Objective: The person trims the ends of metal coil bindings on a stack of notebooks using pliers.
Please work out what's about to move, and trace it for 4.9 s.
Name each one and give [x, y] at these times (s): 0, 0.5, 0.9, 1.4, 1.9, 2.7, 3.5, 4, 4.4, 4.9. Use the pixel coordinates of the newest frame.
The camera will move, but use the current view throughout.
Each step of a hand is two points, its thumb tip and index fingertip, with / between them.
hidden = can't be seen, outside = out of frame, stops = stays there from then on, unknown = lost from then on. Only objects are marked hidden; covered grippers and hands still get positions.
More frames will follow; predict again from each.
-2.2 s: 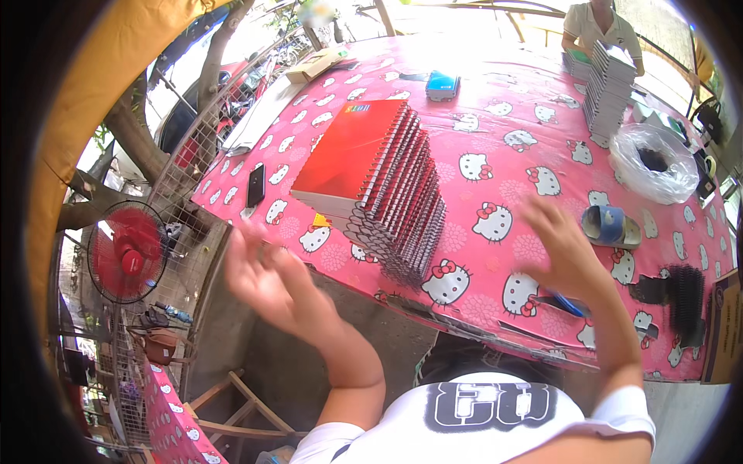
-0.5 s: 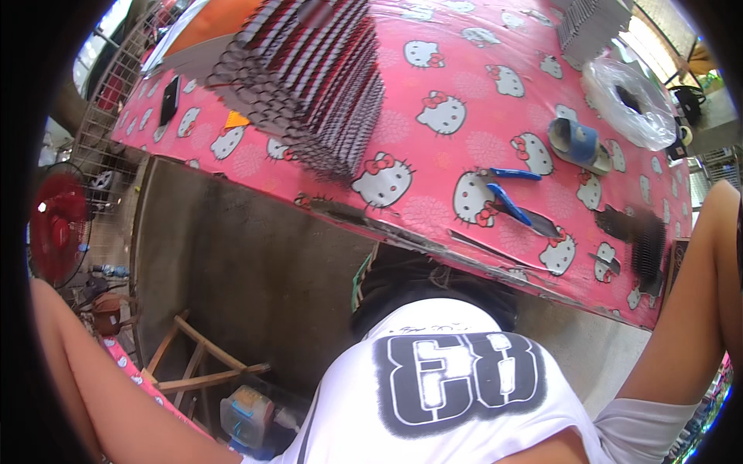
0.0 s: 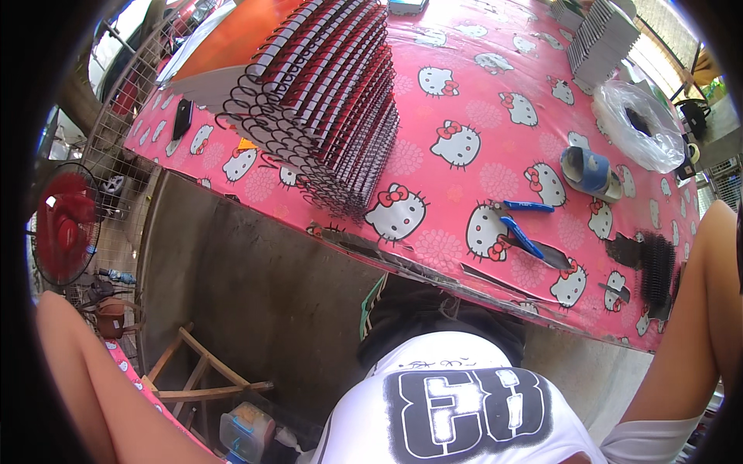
blue-handled cutting pliers: [514, 220] [514, 220] [513, 210] [372, 84] [359, 81] [377, 112] [366, 120] [373, 127] [377, 123] [387, 132]
bunch of black coil clippings: hidden hidden hidden hidden hidden [223, 137] [252, 166] [259, 170] [263, 170] [269, 174]
right hand: [481, 270]/[429, 190] [546, 292]/[604, 179] [517, 229]/[524, 194] [367, 117]/[389, 41] [356, 121]/[422, 68] [365, 146]/[432, 107] [355, 151]/[420, 111] [365, 158]/[422, 118] [368, 151]/[426, 100] [376, 159]/[437, 115]

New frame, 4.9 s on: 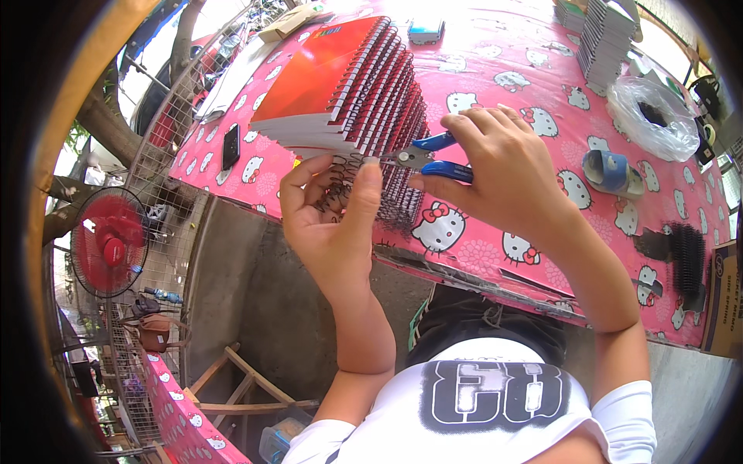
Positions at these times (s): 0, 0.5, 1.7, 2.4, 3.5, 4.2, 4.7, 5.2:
blue-handled cutting pliers: [425, 157] [420, 166] [421, 181] [423, 182] [438, 192] [423, 194] [422, 198] [427, 199]
bunch of black coil clippings: [334, 194] [333, 199] [333, 209] [347, 208] [346, 209] [359, 211] [360, 213] [365, 216]
left hand: [359, 164]/[326, 159] [358, 168]/[325, 162] [358, 182]/[330, 172] [378, 194]/[339, 175] [372, 202]/[342, 188] [382, 200]/[353, 188] [382, 200]/[352, 187] [388, 203]/[356, 189]
right hand: [418, 179]/[463, 139] [415, 188]/[460, 167] [418, 204]/[456, 178] [423, 198]/[450, 154] [430, 206]/[464, 184] [422, 209]/[450, 175] [421, 217]/[451, 190] [427, 218]/[455, 194]

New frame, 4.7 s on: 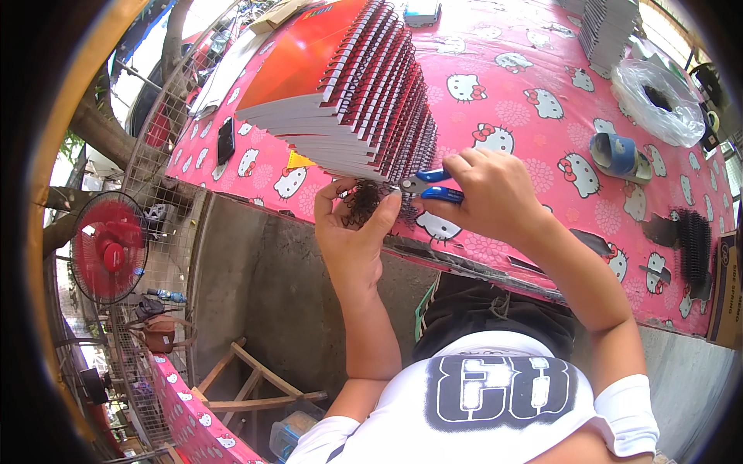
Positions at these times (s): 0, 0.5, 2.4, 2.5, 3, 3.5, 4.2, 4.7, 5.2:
blue-handled cutting pliers: [426, 184] [431, 186] [448, 196] [441, 194] [438, 197] [435, 197] [441, 200] [447, 204] [450, 205]
bunch of black coil clippings: [361, 203] [366, 205] [370, 216] [376, 216] [383, 215] [382, 216] stops
left hand: [384, 188]/[352, 176] [390, 191]/[355, 177] [395, 207]/[368, 196] [398, 206]/[371, 195] [403, 207]/[375, 196] [405, 208]/[376, 195] [405, 210]/[382, 200] [405, 211]/[380, 201] [406, 215]/[382, 208]
right hand: [426, 205]/[456, 175] [432, 206]/[461, 179] [440, 209]/[470, 186] [435, 207]/[465, 181] [435, 210]/[463, 187] [434, 209]/[462, 187] [442, 214]/[469, 197] [446, 218]/[472, 199] [447, 218]/[470, 198]

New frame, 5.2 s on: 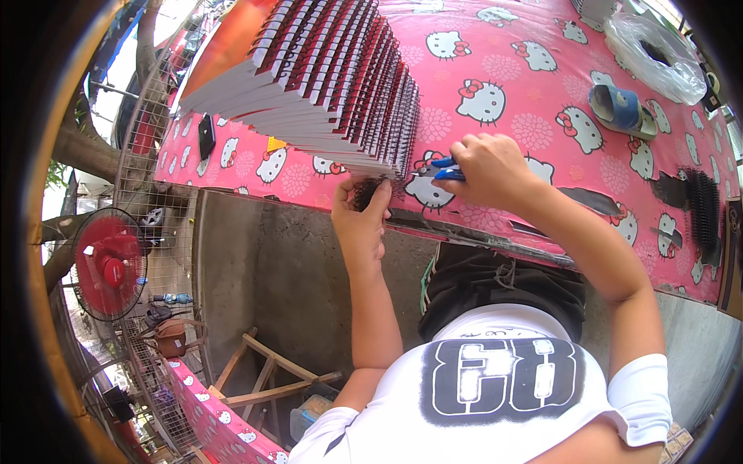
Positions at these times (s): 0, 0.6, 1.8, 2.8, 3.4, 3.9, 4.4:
blue-handled cutting pliers: [441, 169] [428, 169] [432, 171] [533, 129] [522, 121] [514, 115] [432, 125]
bunch of black coil clippings: [365, 193] [374, 190] [379, 188] [477, 196] [644, 37] hidden hidden
left hand: [394, 184]/[368, 180] [402, 182]/[374, 175] [399, 183]/[375, 177] [501, 198]/[478, 175] [651, 27]/[642, 28] [689, 121]/[679, 108] outside
right hand: [439, 183]/[463, 160] [434, 186]/[455, 161] [444, 189]/[462, 166] [537, 99]/[507, 135] [525, 129]/[497, 134] [517, 120]/[496, 136] [445, 140]/[446, 122]

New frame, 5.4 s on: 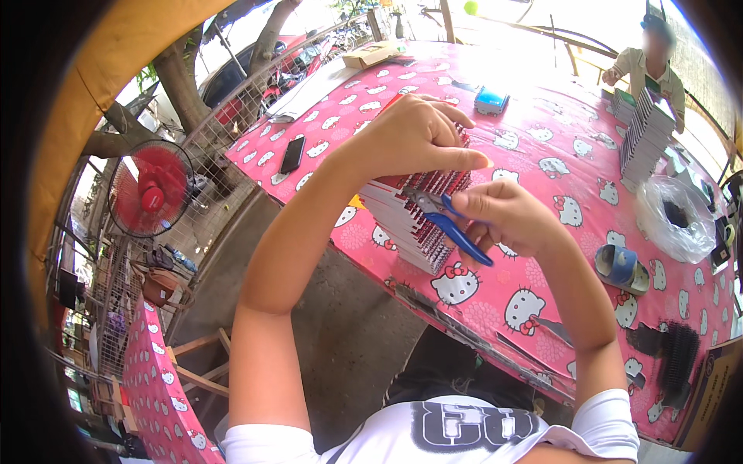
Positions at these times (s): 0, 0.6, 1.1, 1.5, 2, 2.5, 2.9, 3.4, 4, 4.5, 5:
blue-handled cutting pliers: [446, 217] [445, 228] [451, 227] [450, 225] [455, 227] [445, 230] [456, 243] [471, 252] [449, 229] [452, 242] [448, 250]
left hand: [471, 164]/[442, 161] [472, 159]/[439, 165] [471, 161]/[438, 165] [470, 168]/[442, 171] [476, 177]/[442, 179] [474, 176]/[439, 181] [470, 174]/[433, 179] [461, 187]/[483, 159] [402, 197]/[417, 202] [405, 206]/[424, 206] [405, 212]/[418, 211]
right hand: [450, 207]/[447, 217] [449, 212]/[439, 232] [448, 220]/[450, 218] [447, 237]/[460, 202] [447, 248]/[460, 215] [449, 237]/[454, 227] [449, 234]/[450, 237] [462, 272]/[474, 241] [446, 252]/[463, 213] [446, 254]/[456, 230] [443, 240]/[449, 248]

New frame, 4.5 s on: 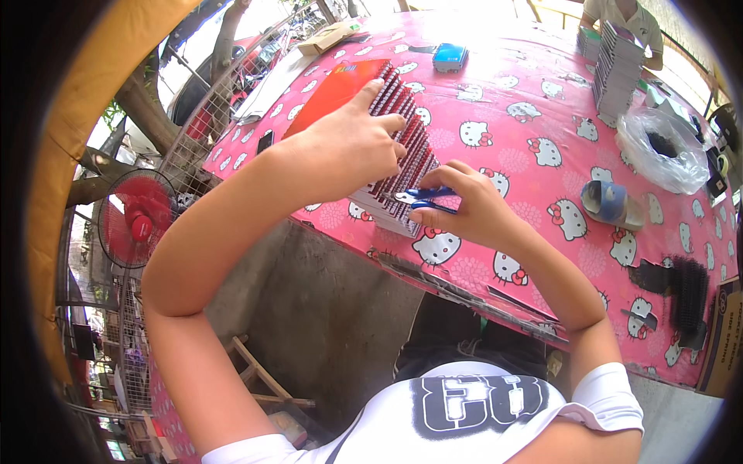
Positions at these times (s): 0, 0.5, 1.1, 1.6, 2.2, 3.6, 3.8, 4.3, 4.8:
blue-handled cutting pliers: [420, 198] [419, 209] [420, 211] [430, 215] [429, 216] [423, 217] [463, 227] [507, 248] [507, 248]
left hand: [365, 171]/[384, 168] [366, 177]/[380, 173] [378, 181]/[386, 181] [375, 179]/[379, 180] [378, 185]/[388, 183] [376, 187]/[395, 191] [378, 185]/[395, 190] [324, 217]/[317, 196] [333, 203]/[340, 200]
right hand: [415, 212]/[424, 187] [410, 198]/[422, 206] [414, 198]/[422, 204] [412, 211]/[424, 203] [417, 211]/[427, 204] [419, 223]/[433, 215] [460, 247]/[473, 220] outside/[538, 437] outside

